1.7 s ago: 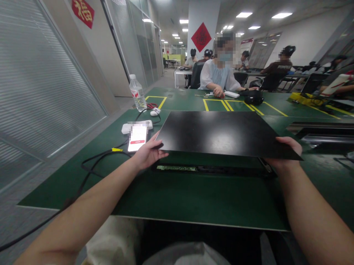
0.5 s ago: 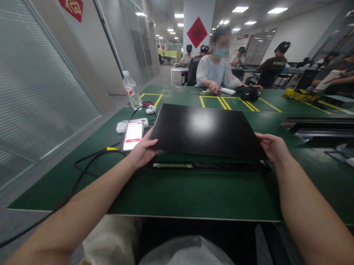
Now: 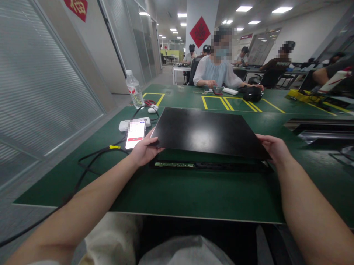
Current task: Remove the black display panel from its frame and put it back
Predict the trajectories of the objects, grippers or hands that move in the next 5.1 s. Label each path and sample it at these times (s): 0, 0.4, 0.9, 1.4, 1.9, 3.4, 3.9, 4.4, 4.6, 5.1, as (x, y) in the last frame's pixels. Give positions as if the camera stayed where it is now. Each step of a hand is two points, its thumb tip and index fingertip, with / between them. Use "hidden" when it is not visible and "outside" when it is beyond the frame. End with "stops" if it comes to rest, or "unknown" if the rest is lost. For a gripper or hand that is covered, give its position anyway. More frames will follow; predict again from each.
left hand: (160, 140)/(159, 121) (152, 136)/(155, 123) (151, 138)/(154, 123) (158, 144)/(159, 120) (163, 148)/(162, 133) (168, 150)/(169, 136) stops
right hand: (256, 139)/(251, 134) (251, 140)/(249, 137) (257, 137)/(253, 134) (255, 137)/(254, 134) (256, 137)/(258, 135) (255, 138)/(254, 139) (254, 140)/(252, 142) stops

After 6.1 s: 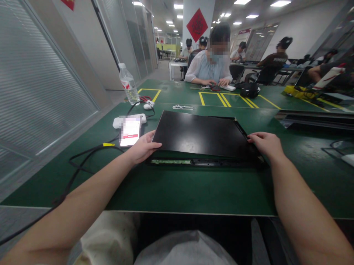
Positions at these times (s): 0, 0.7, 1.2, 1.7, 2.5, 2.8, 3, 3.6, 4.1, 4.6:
left hand: (164, 147)/(165, 131) (161, 143)/(164, 132) (161, 145)/(163, 132) (162, 145)/(161, 133) (163, 137)/(163, 128) unknown

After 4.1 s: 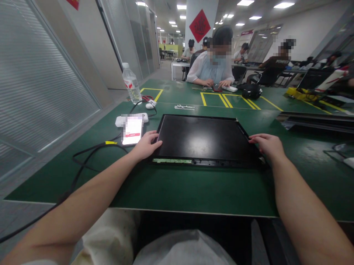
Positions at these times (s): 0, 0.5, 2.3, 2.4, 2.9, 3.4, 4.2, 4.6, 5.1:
left hand: (164, 143)/(163, 139) (162, 142)/(161, 138) (162, 142)/(161, 138) (162, 142)/(162, 138) (164, 143)/(162, 135) (167, 157)/(169, 146) (166, 155)/(171, 151) (167, 156)/(170, 150) (160, 142)/(159, 131)

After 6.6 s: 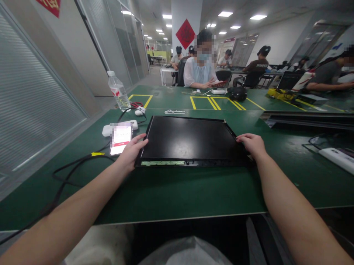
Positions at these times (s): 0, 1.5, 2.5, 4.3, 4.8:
black display panel: (191, 139) (190, 139) (191, 134) (212, 122) (256, 122)
left hand: (148, 141)/(147, 134) (155, 145)/(153, 133) (154, 142)/(151, 126) (145, 134)/(147, 132) (159, 153)/(161, 147)
right hand: (239, 140)/(237, 140) (238, 140)/(236, 140) (237, 138)/(237, 138) (253, 130)/(251, 126) (262, 129)/(268, 131)

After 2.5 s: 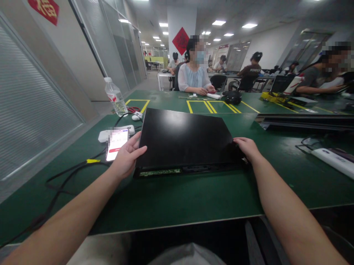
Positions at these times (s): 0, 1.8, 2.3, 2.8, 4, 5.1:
black display panel: (187, 138) (208, 126) (250, 126) (253, 128) hidden (251, 131)
left hand: (150, 148)/(147, 131) (141, 140)/(144, 137) (155, 158)/(157, 152) stops
right hand: (233, 141)/(232, 141) (247, 133)/(245, 129) (255, 132)/(261, 134) (260, 135)/(268, 136) unknown

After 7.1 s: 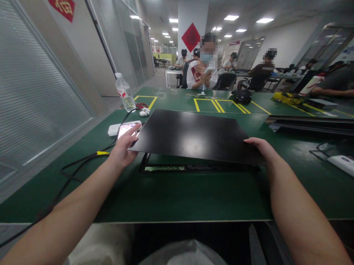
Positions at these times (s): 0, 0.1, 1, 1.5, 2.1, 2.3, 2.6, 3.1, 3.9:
left hand: (139, 139)/(141, 126) (138, 139)/(138, 123) (138, 138)/(132, 126) (146, 141)/(140, 130) (146, 141)/(140, 129) (142, 137)/(134, 127) (142, 137)/(135, 128) (149, 143)/(143, 133) (152, 146)/(148, 138)
right hand: (243, 143)/(240, 141) (241, 143)/(241, 142) (245, 139)/(240, 135) (247, 135)/(241, 137) (248, 133)/(240, 136) (247, 132)/(238, 135) (246, 132)/(238, 135) (248, 132)/(240, 136) (246, 134)/(240, 137)

